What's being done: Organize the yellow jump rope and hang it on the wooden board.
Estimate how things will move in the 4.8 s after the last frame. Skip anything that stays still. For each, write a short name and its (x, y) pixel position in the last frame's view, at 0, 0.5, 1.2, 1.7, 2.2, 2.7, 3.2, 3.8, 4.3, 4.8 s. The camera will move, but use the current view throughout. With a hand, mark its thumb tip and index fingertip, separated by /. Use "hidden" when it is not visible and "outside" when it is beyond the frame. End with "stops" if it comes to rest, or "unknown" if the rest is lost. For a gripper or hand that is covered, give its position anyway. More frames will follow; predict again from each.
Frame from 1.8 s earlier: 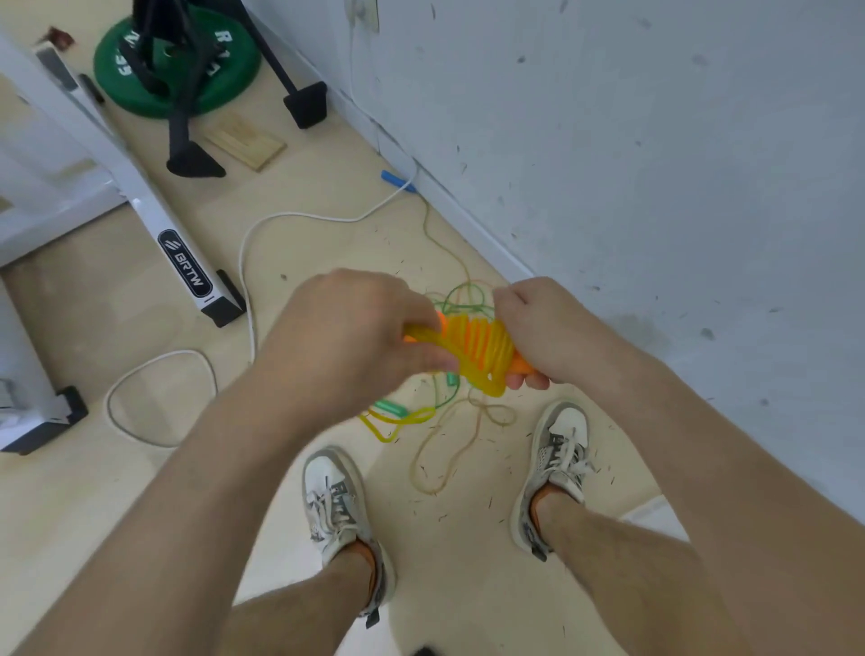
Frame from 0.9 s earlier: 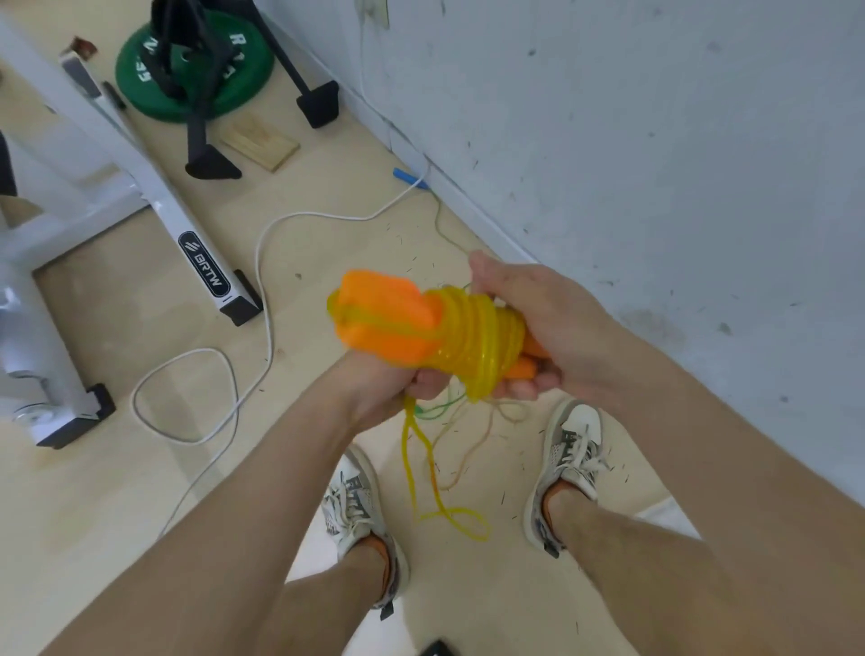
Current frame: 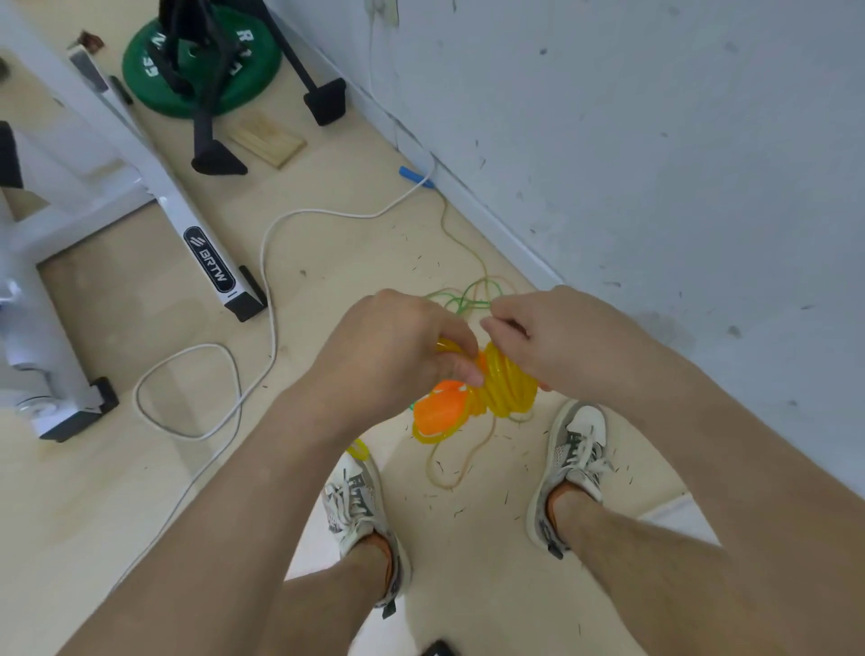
yellow jump rope with orange handles: (492, 387) (497, 399) (522, 296) (486, 348) (488, 355) (496, 347) (496, 354) (489, 359) (491, 362) (497, 332)
left hand: (493, 374)/(483, 352) (509, 353)/(492, 362) (475, 360)/(482, 357) (473, 362)/(465, 353) (497, 367)/(490, 372) (465, 350)/(464, 357) (451, 371)/(443, 412) (473, 338)/(437, 407) (428, 381)/(417, 407) (425, 305)/(443, 309)
right hand: (483, 312)/(522, 342) (471, 325)/(503, 359) (578, 238)/(571, 292) (483, 285)/(525, 317) (441, 400)/(467, 369) (460, 381)/(501, 361) (466, 389)/(507, 361) (468, 389)/(504, 353) (463, 397)/(499, 360) (470, 359)/(468, 333)

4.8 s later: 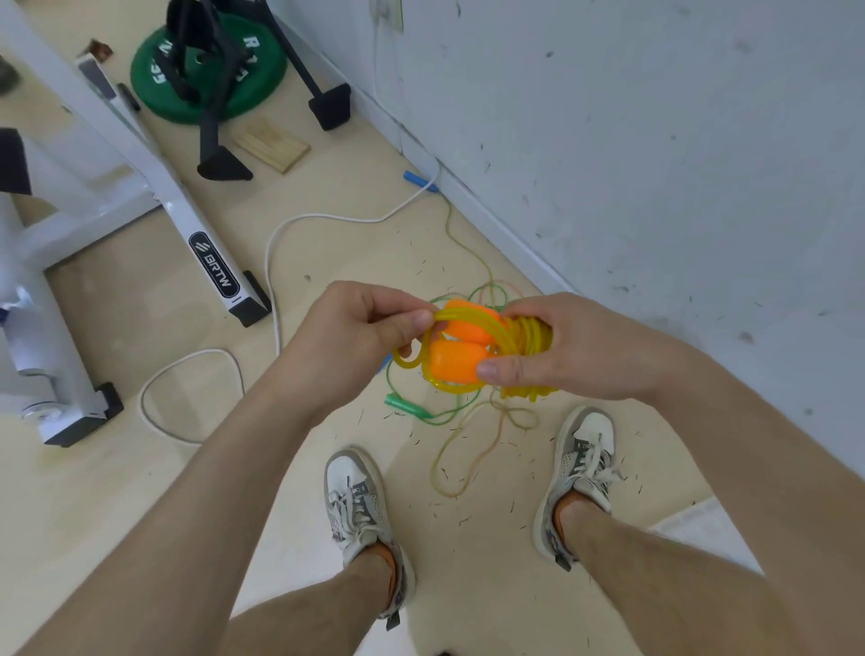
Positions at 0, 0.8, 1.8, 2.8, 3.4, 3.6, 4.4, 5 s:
yellow jump rope with orange handles: (503, 341) (536, 300) (500, 312) (518, 280) (499, 325) (474, 375) (501, 335) (488, 354)
left hand: (429, 313)/(448, 317) (452, 274)/(468, 286) (447, 242)/(464, 265) (463, 196)/(493, 285) (438, 335)/(421, 341) (446, 346)/(389, 340) (446, 298)/(435, 300) (502, 274)/(504, 295)
right hand: (476, 370)/(474, 341) (511, 322)/(494, 309) (505, 268)/(456, 285) (537, 198)/(462, 298) (460, 343)/(476, 321) (448, 423)/(442, 362) (499, 276)/(463, 310) (473, 318)/(484, 314)

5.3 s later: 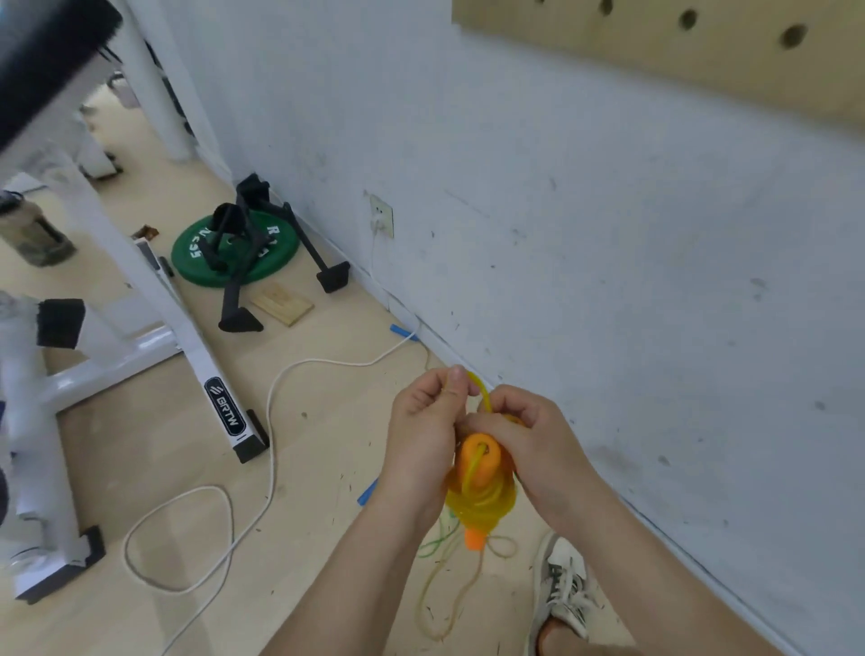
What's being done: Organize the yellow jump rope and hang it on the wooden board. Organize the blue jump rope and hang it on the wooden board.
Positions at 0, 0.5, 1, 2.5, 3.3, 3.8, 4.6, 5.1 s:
yellow jump rope with orange handles: (480, 487) outside hidden hidden hidden hidden hidden hidden
left hand: (467, 366)/(479, 394) (703, 207)/(771, 320) unknown
right hand: (456, 418)/(484, 437) (753, 407)/(794, 471) unknown

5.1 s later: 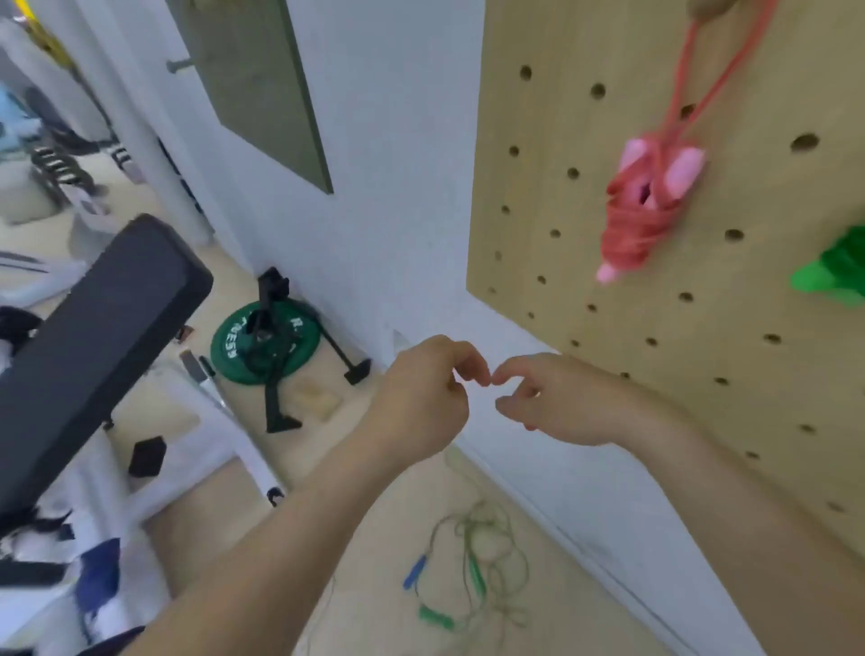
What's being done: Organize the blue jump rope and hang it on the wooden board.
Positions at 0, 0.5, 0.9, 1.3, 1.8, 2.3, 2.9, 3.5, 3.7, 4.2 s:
jump rope with blue handles: (493, 548) (493, 548) (485, 574) (451, 611) outside (488, 633) (457, 598) (468, 631) (473, 622) (508, 589)
green jump rope: (469, 568) (469, 568) (469, 568) (472, 586) (400, 647) outside outside outside outside outside
left hand: (436, 378)/(489, 377) (435, 619)/(447, 614) (473, 641)/(474, 612) (447, 601)/(466, 596) (443, 620)/(457, 641) (489, 632)/(496, 614) (451, 612)/(447, 634) (405, 572)/(427, 575) (458, 588)/(466, 586) (461, 625)/(468, 634)
right hand: (493, 394)/(486, 375) (496, 603)/(498, 573) (483, 622)/(490, 602) (448, 631)/(452, 642) outside (478, 587)/(469, 605) (542, 552)/(548, 560) (470, 638)/(465, 651) (480, 593)/(474, 602) (528, 557)/(522, 562)

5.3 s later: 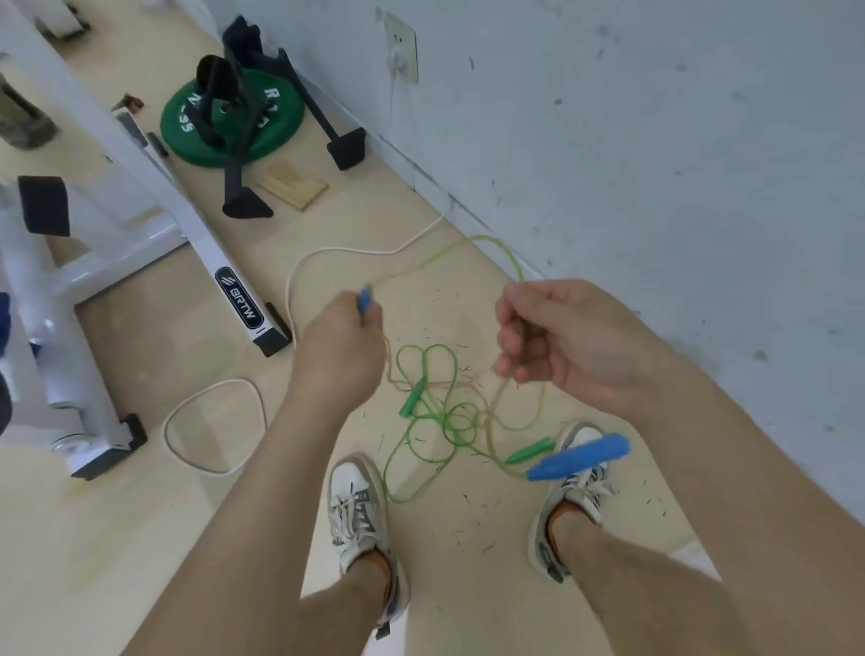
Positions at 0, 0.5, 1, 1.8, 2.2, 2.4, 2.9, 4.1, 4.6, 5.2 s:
jump rope with blue handles: (514, 365) (502, 384) (462, 342) (473, 339) (486, 310) (511, 291) (513, 355) (525, 298) (505, 394) (484, 425)
left hand: (374, 298)/(381, 320) (523, 365)/(520, 385) (399, 278)/(440, 291) (463, 275)/(484, 303) (438, 231)/(475, 269) (475, 272)/(477, 316) (475, 377)/(501, 386) (503, 331)/(505, 355) (491, 372)/(492, 372) (491, 396)/(487, 383)
right hand: (505, 291)/(502, 324) (595, 242)/(558, 261) (474, 317)/(460, 339) (439, 372)/(467, 378) (471, 329)/(473, 352) (482, 310)/(493, 327) (496, 394)/(521, 382) (514, 317)/(523, 344) (506, 418)/(529, 427) (458, 399)/(514, 460)

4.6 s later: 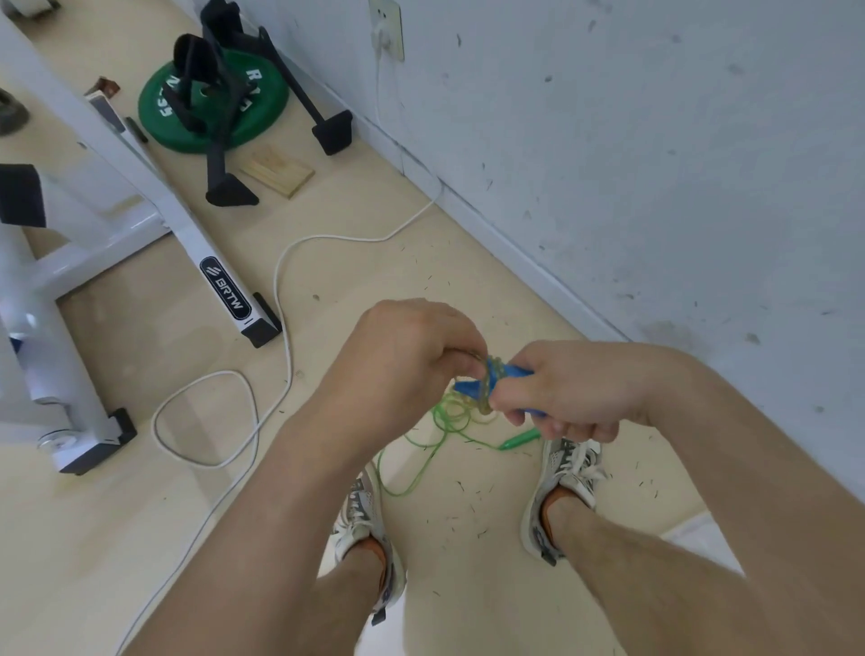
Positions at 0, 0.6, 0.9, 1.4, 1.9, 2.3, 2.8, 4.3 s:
jump rope with blue handles: (495, 383) (471, 415) (533, 298) (518, 314) (525, 361) (511, 393) (533, 353) (512, 385)
left hand: (480, 361)/(481, 360) (479, 385)/(475, 372) (497, 309)/(515, 327) (507, 337)/(497, 357) (519, 357)/(506, 347) (522, 367)/(521, 365) (530, 291)/(509, 362) (516, 350)/(499, 362)
right hand: (495, 407)/(519, 416) (444, 390)/(504, 450) (509, 269)/(529, 348) (509, 285)/(527, 325) (502, 288)/(514, 365) (494, 307)/(522, 383) (518, 265)/(541, 321) (515, 364)/(509, 350)

